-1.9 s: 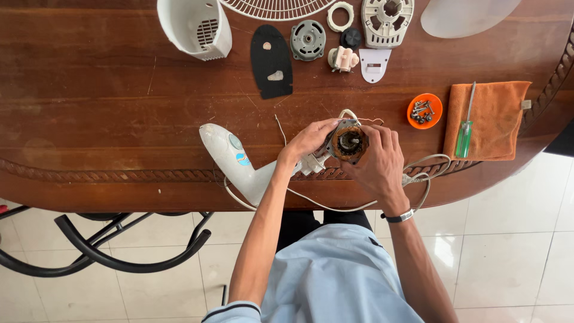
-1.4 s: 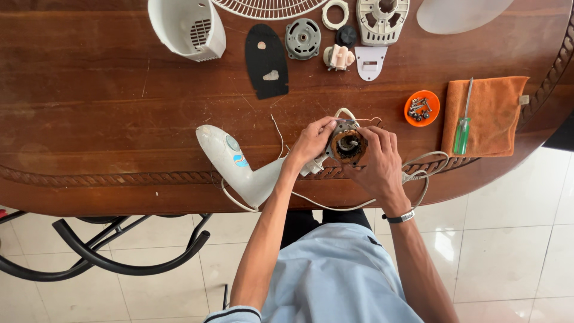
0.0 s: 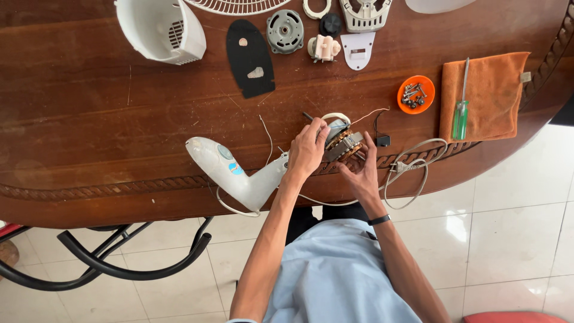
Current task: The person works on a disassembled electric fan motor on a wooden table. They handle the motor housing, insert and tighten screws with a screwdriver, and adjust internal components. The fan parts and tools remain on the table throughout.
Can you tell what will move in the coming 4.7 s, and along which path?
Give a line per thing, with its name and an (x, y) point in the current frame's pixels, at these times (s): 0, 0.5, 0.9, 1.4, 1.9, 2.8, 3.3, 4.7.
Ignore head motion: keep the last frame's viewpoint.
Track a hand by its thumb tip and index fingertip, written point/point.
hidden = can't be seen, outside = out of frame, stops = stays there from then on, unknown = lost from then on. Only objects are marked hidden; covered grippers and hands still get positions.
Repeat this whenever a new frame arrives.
fan motor with copper windings: (341, 142) (341, 139) (341, 139) (339, 136) (338, 140) (360, 152) (366, 154) (372, 146)
white plastic fan neck: (235, 179) (240, 182) (241, 184) (243, 184) (241, 189) (257, 185) (259, 186) (273, 182)
left hand: (327, 127)/(324, 127) (326, 126)/(322, 129) (329, 133)/(323, 134) (344, 160)/(321, 126) (346, 162)/(323, 134) (366, 175)/(347, 147) (360, 138)/(350, 128) (353, 125)/(350, 134)
right hand: (339, 164)/(367, 131) (336, 156)/(359, 127) (338, 155)/(358, 128) (350, 144)/(354, 135) (346, 155)/(350, 141) (382, 126)/(362, 135) (388, 119)/(362, 131) (401, 115)/(367, 125)

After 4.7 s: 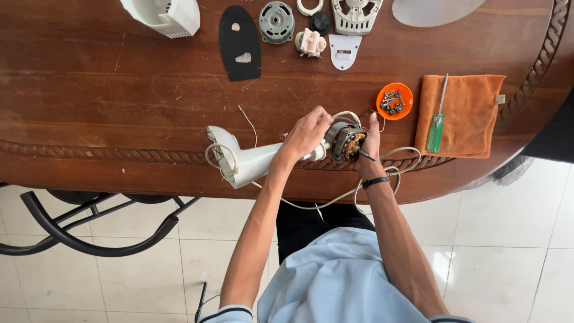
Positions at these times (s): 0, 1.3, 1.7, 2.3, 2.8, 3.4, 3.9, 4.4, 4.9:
fan motor with copper windings: (345, 142) (342, 144) (331, 130) (332, 133) (329, 133) (336, 147) (339, 150) (337, 149) (337, 146)
white plastic fan neck: (242, 162) (237, 183) (230, 181) (228, 180) (229, 184) (227, 176) (232, 176) (234, 181) (234, 182)
left hand: (328, 116)/(325, 127) (349, 170)/(332, 129) (336, 153)/(317, 117) (337, 161)/(320, 118) (340, 153)/(319, 119) (343, 167)/(330, 131) (348, 158)/(338, 136) (339, 156)/(322, 133) (333, 147)/(324, 137)
right hand: (375, 115)/(344, 123) (368, 136)/(348, 137) (362, 132)/(346, 135) (329, 139)/(345, 135) (357, 126)/(350, 132) (371, 112)/(338, 132) (374, 115)/(339, 133) (375, 117)/(341, 130) (374, 110)/(342, 122)

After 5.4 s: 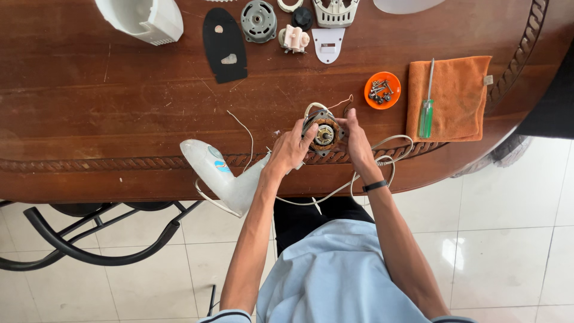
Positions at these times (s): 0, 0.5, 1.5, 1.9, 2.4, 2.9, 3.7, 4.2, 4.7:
left hand: (315, 124)/(311, 125) (316, 127)/(308, 126) (318, 127)/(308, 126) (316, 125)/(307, 124) (318, 131)/(308, 127) (323, 133)/(309, 121) (320, 134)/(310, 124) (321, 126)/(312, 122) (316, 124)/(310, 121)
right hand: (355, 111)/(333, 121) (331, 133)/(331, 117) (332, 130)/(332, 117) (338, 129)/(331, 115) (332, 131)/(328, 123) (332, 141)/(333, 120) (327, 143)/(334, 119) (350, 127)/(336, 116) (382, 93)/(384, 87)

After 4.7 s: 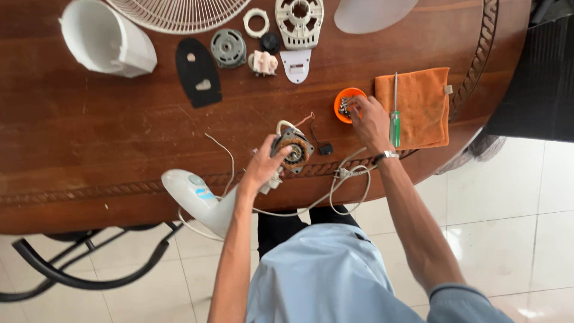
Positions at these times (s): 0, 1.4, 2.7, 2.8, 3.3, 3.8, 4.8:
fan motor with copper windings: (292, 152) (303, 154) (308, 160) (308, 160) (300, 157) stops
white plastic fan neck: (204, 203) (213, 207) (218, 210) stops
long metal screw: hidden (338, 116) (305, 152) stops
left hand: (289, 148)/(285, 144) (301, 156)/(291, 139) (308, 165)/(301, 146) (308, 167)/(301, 147) (306, 168)/(295, 144) (305, 162)/(296, 139) (310, 165)/(294, 140)
right hand: (352, 111)/(353, 104) (339, 117)/(340, 109) (304, 155)/(310, 150) (307, 155)/(312, 151) stops

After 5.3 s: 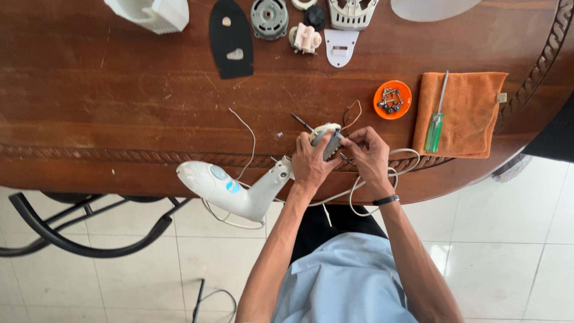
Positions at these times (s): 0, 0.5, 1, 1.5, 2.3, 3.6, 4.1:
long metal screw: (342, 139) (342, 141) (349, 142) hidden hidden (395, 122) (350, 165)
left hand: (340, 156)/(331, 130) (349, 154)/(327, 131) (345, 157)/(330, 128) (395, 86)/(397, 79) (395, 83)/(392, 77) (385, 121)/(384, 118) (321, 160)/(322, 147)
right hand: (344, 141)/(351, 140) (344, 146)/(348, 142) (353, 148)/(352, 139) (409, 129)/(407, 128) (416, 115)/(415, 113) (396, 128)/(400, 127) (355, 170)/(358, 172)

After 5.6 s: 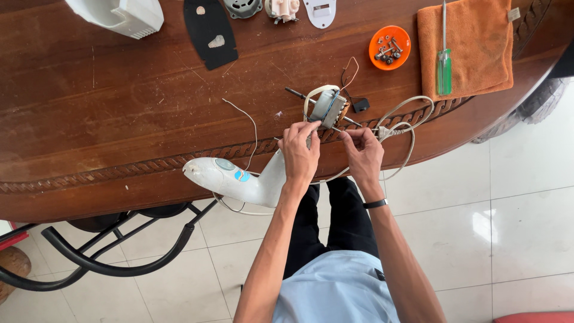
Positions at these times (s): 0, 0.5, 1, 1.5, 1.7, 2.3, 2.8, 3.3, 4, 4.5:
left hand: (318, 134)/(320, 123) (318, 127)/(315, 116) (308, 119)/(309, 112) (324, 126)/(320, 120) (324, 123)/(320, 120) (319, 127)/(322, 120) (318, 128)/(323, 120) (319, 128)/(324, 121) stops
right hand: (343, 133)/(347, 135) (341, 132)/(344, 135) (348, 136)/(351, 140) (345, 127)/(348, 130) (343, 129)/(346, 132) (338, 122)/(337, 130) (335, 127)/(339, 125) (336, 128)/(338, 125) (336, 130)/(340, 127) (337, 128)/(337, 130)

